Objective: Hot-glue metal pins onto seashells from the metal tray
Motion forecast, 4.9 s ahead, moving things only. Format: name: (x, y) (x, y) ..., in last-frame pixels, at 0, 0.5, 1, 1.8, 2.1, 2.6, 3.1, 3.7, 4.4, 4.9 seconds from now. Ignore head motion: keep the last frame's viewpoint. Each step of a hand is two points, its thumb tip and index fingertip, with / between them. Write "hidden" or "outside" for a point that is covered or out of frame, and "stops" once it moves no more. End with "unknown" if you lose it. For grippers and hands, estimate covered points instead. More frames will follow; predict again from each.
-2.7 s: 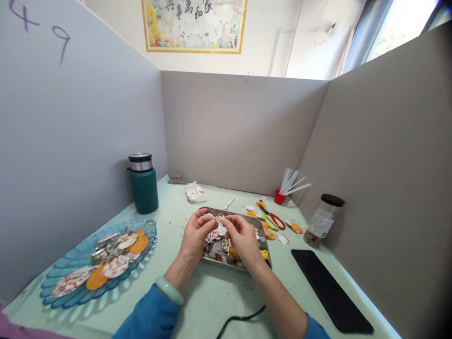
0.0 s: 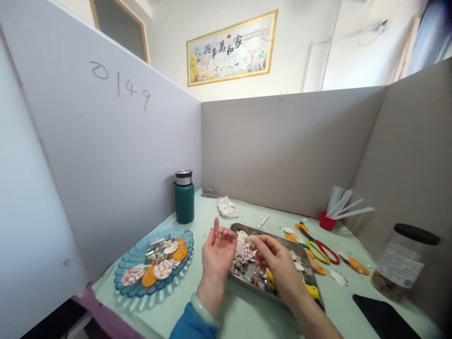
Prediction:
yellow hot glue gun: (291, 283) (291, 283) (291, 283) (283, 274) (282, 272) (303, 245) stops
small seashell with metal pin: (251, 241) (199, 241) hidden hidden hidden hidden hidden hidden hidden hidden
right hand: (255, 239)/(253, 246) (199, 237)/(200, 242) (244, 250)/(237, 245) (284, 279)/(287, 272) (287, 280)/(285, 270) (292, 252)/(291, 257) (294, 252)/(293, 261) (292, 253)/(292, 261) stops

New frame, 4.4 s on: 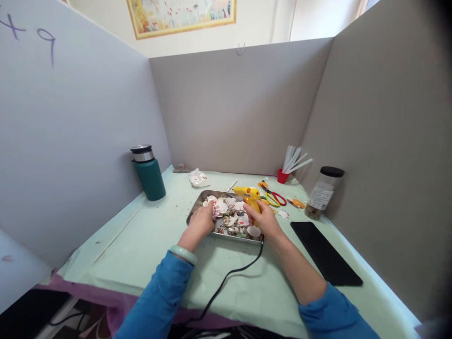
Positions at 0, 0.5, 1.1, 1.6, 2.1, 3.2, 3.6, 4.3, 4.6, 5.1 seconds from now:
yellow hot glue gun: (251, 196) (251, 196) (251, 194) (242, 195) (251, 195) (240, 195) (245, 195) stops
small metal pin: hidden hidden (219, 207) (228, 210) (221, 209) (228, 209) (227, 209) (226, 201) (228, 200) (221, 200)
left hand: (217, 206)/(215, 200) (215, 205)/(215, 200) (222, 208)/(215, 195) (227, 210)/(221, 195) (220, 203)/(217, 198) (228, 208)/(223, 198) (227, 211)/(222, 198) (225, 202)/(221, 186) (228, 200)/(222, 182) (221, 200)/(214, 188)
right hand: (245, 204)/(244, 207) (246, 204)/(245, 209) (242, 204)/(243, 202) (233, 202)/(233, 203) (246, 202)/(247, 200) (234, 203)/(233, 203) (237, 201)/(236, 201) (241, 200)/(238, 201) (244, 199)/(239, 201) (240, 203)/(238, 204)

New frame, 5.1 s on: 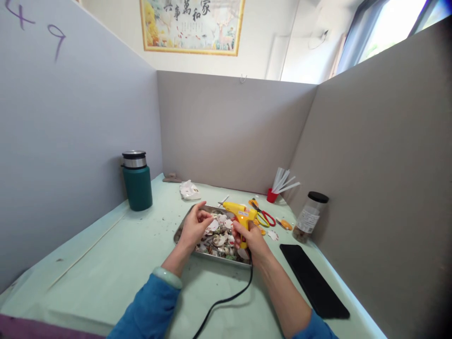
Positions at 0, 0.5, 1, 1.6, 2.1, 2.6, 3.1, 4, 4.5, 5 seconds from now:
yellow hot glue gun: (242, 215) (230, 227) (239, 220) (242, 214) stops
small metal pin: (214, 217) (206, 215) (207, 219) hidden hidden hidden hidden hidden hidden (225, 228)
left hand: (214, 217)/(207, 203) (207, 217)/(202, 206) (208, 220)/(203, 206) (201, 232)/(208, 215) (203, 231)/(203, 223) (201, 228)/(203, 211) (197, 232)/(205, 218) (208, 235)/(209, 226) (209, 230)/(209, 222) (222, 228)/(221, 208)
right hand: (233, 221)/(230, 222) (232, 235)/(234, 225) (234, 227)/(235, 221) (235, 222)/(234, 223) (234, 223)/(233, 224) stops

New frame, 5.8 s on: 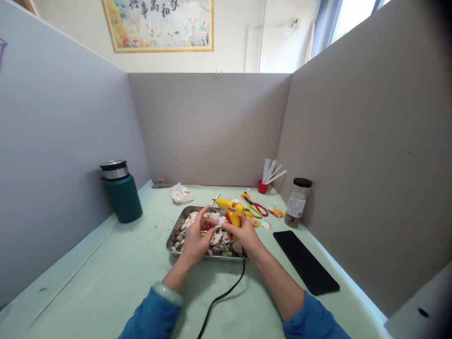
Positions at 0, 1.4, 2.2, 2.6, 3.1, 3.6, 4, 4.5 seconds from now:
yellow hot glue gun: (234, 210) (233, 220) (227, 227) (223, 232) stops
small metal pin: (219, 226) (195, 224) (205, 214) stops
left hand: (216, 228)/(210, 207) (196, 224)/(185, 212) (206, 214)/(193, 202) (205, 215)/(193, 204) (203, 216)/(191, 206) (203, 216)/(192, 208) stops
right hand: (225, 218)/(224, 218) (229, 226)/(234, 229) (227, 231)/(226, 228) (225, 235)/(225, 229) stops

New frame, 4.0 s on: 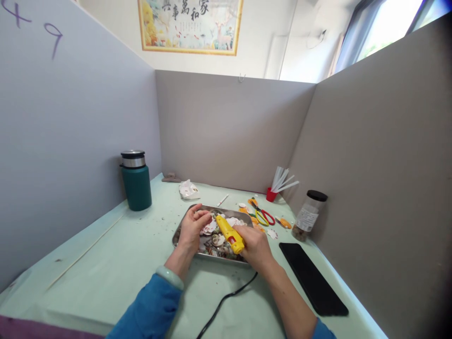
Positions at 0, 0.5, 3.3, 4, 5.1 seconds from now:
left hand: (212, 214)/(202, 206) (211, 214)/(203, 207) (202, 208)/(203, 205) stops

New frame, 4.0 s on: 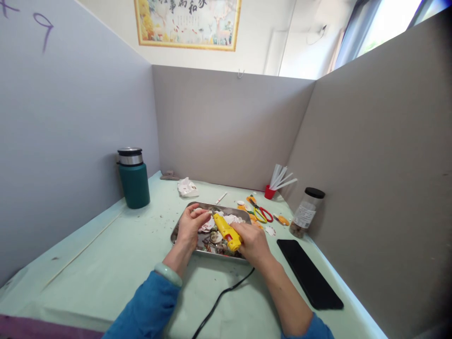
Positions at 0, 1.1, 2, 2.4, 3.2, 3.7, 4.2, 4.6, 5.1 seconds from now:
yellow hot glue gun: (227, 232) (228, 230) (236, 225) (237, 231) (233, 241) stops
small metal pin: (211, 212) (210, 213) (209, 212) (208, 209) (194, 203) (195, 203) (207, 211) (209, 212) (212, 212)
left hand: (200, 207)/(201, 203) (200, 207)/(201, 203) (209, 212)/(197, 206) (206, 210)/(193, 204) (194, 205)/(182, 199) (193, 205)/(181, 201) (207, 211)/(195, 202) (210, 213)/(198, 202) (211, 214)/(200, 204)
right hand: (229, 234)/(230, 229) (230, 233)/(231, 228) (235, 231)/(236, 225) (238, 242)/(237, 226) (196, 235)/(197, 229) (199, 230)/(200, 225) (219, 210)/(217, 211) stops

